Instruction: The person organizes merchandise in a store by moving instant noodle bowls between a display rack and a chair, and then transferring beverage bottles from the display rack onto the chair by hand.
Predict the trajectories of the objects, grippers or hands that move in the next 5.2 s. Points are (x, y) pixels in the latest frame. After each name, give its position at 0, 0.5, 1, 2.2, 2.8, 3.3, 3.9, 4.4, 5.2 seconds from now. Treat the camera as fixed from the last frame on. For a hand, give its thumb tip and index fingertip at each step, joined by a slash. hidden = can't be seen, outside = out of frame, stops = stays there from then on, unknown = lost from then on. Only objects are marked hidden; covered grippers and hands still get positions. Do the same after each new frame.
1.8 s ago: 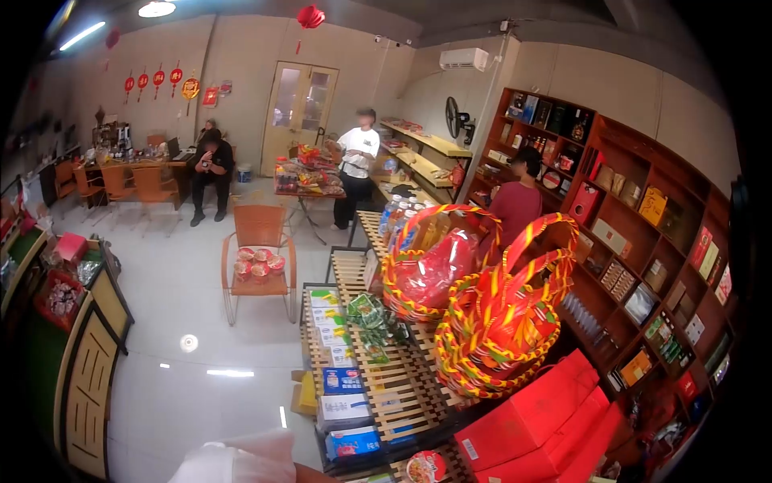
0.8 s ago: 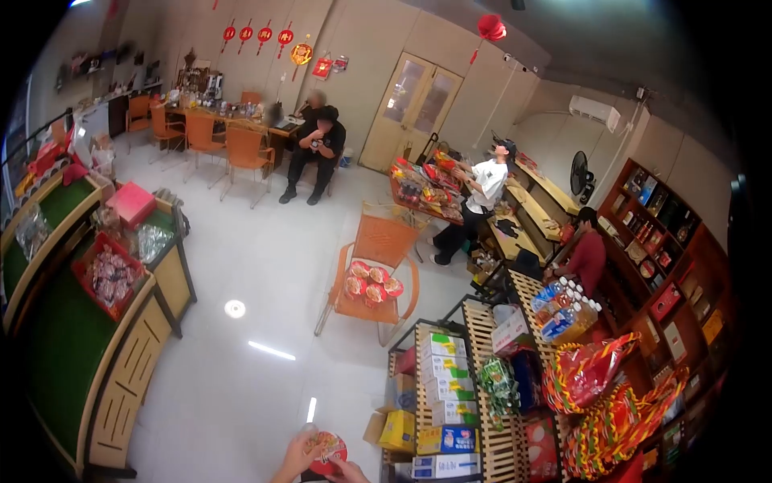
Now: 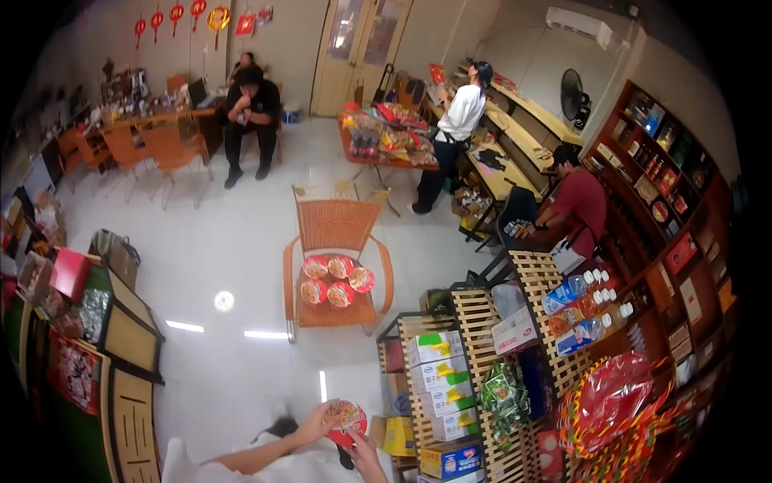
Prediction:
red instant noodle bowl: (345, 421) (367, 315) (370, 290) (365, 298) stops
left hand: (339, 418)/(336, 400) (362, 308)/(358, 298) (364, 289)/(361, 282) (331, 309)/(334, 307) (309, 290)/(313, 288) (392, 423)/(396, 424) outside outside outside
right hand: (348, 430)/(352, 434) (374, 323)/(375, 325) (375, 288)/(377, 290) (362, 310)/(363, 319) (381, 389)/(376, 389) outside outside outside outside

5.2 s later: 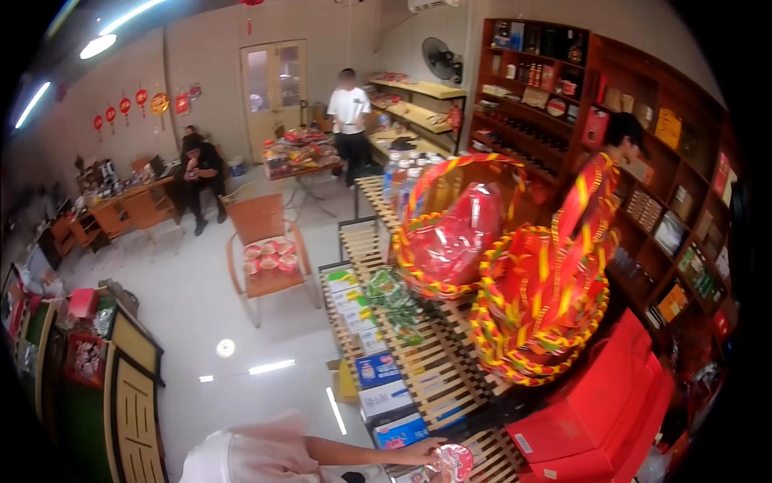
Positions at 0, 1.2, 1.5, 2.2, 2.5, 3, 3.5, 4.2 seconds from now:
large red instant noodle bowl: (451, 462) (235, 324) (254, 282) (267, 240) (258, 240) (248, 242) stops
left hand: (438, 461)/(445, 443) (225, 323)/(228, 323) (246, 280)/(246, 282) (256, 235)/(255, 235) (250, 240)/(247, 241) (245, 241)/(241, 246) (243, 258)/(238, 258) (238, 258)/(238, 256)
right hand: (447, 475)/(476, 480) (236, 323)/(248, 316) (257, 280)/(268, 277) (267, 237)/(274, 236) (261, 233)/(266, 232) (252, 235)/(255, 234) (257, 260)/(259, 268) (252, 257)/(251, 265)

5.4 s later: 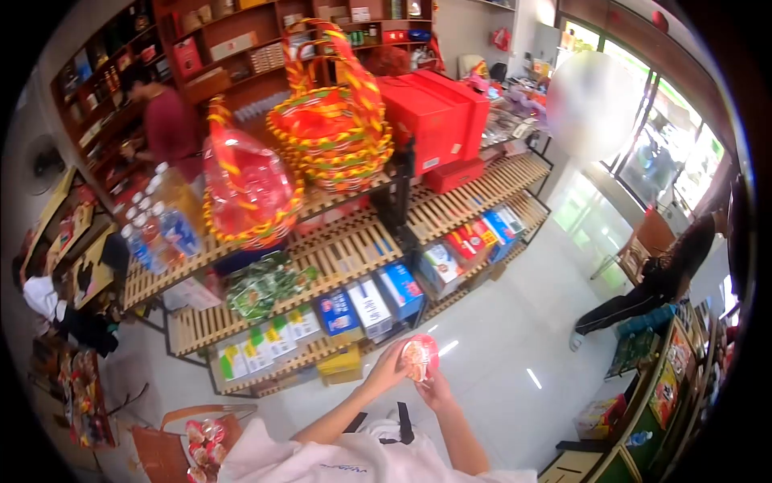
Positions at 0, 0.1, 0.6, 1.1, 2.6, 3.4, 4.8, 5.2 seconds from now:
large red instant noodle bowl: (197, 479) (197, 479) (197, 479) (197, 479) (197, 479) (197, 479) (303, 404) (423, 402)
red instant noodle bowl: (420, 357) (445, 350) (432, 284) (431, 211) hidden hidden hidden (425, 207)
left hand: (410, 367)/(407, 342) (434, 356)/(436, 329) (422, 288)/(413, 268) (434, 204)/(423, 200) outside outside (293, 426)/(283, 394) (410, 411)/(416, 380)
right hand: (430, 368)/(423, 369) (450, 359)/(442, 358) (444, 291)/(443, 294) (445, 210)/(445, 206) (286, 396)/(288, 396) (168, 447)/(174, 446) (311, 414)/(306, 412) (424, 423)/(432, 421)

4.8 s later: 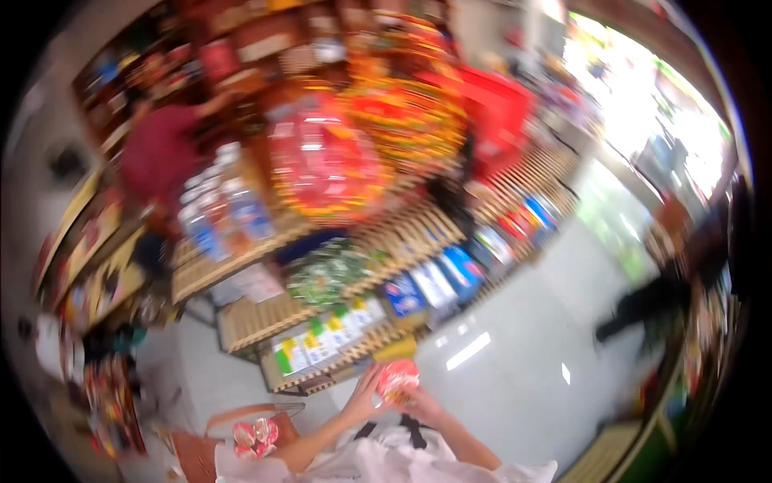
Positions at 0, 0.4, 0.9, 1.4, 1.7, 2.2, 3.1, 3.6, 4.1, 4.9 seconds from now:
large red instant noodle bowl: (397, 380) (511, 362) (540, 247) (514, 187) (504, 184) hidden hidden hidden hidden hidden
left hand: (392, 403)/(383, 370) (507, 367)/(507, 338) (535, 250)/(526, 233) (525, 197)/(507, 191) (517, 201)/(508, 198) (503, 335)/(497, 340) (505, 435)/(508, 429) (365, 455)/(365, 456) (279, 476)/(281, 479) (260, 482)/outside
right hand: (408, 388)/(399, 388) (514, 380)/(518, 380) (550, 255)/(554, 254) (528, 184)/(525, 184) (520, 178)/(514, 176) (497, 258)/(495, 262) (424, 393)/(426, 393) (327, 378)/(332, 379) (260, 451)/(266, 449) (248, 478)/(256, 478)

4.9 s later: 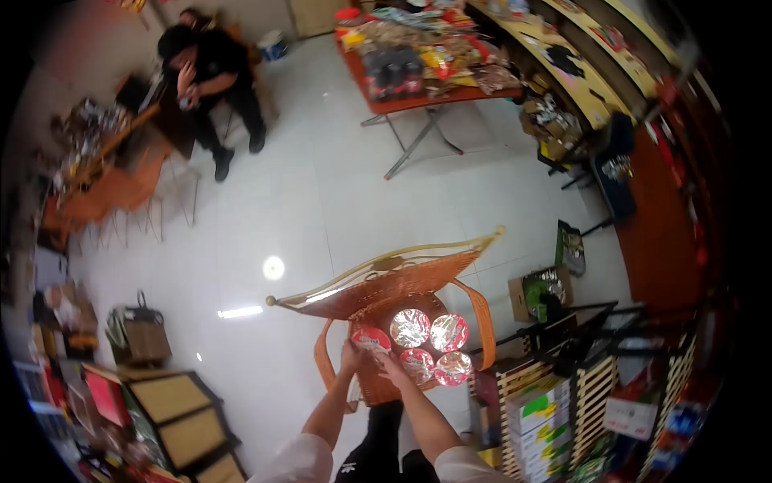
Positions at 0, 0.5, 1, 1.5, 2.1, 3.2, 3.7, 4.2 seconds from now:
red instant noodle bowl: (370, 345) (441, 458) outside outside hidden hidden hidden hidden
left hand: (367, 349)/(354, 338) (425, 460)/(426, 445) outside outside unknown
right hand: (379, 349)/(378, 350) (445, 480)/(441, 471) outside outside unknown

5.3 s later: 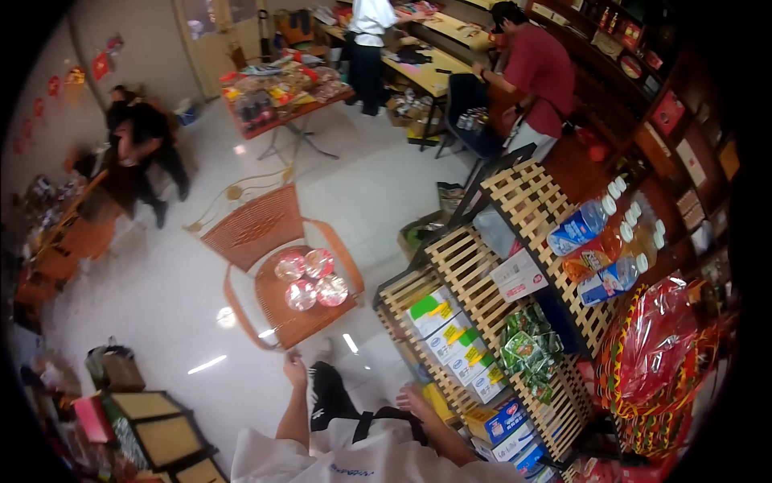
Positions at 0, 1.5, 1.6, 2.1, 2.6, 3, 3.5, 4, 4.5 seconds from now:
red instant noodle bowl: (300, 295) (395, 398) (415, 462) outside outside outside hidden hidden hidden
left hand: (294, 357)/(297, 354) (386, 394)/(403, 384) (413, 462)/(437, 461) outside outside outside outside outside outside
right hand: (403, 389)/(399, 392) (399, 404)/(400, 403) (410, 468)/(405, 460) outside outside outside outside outside outside

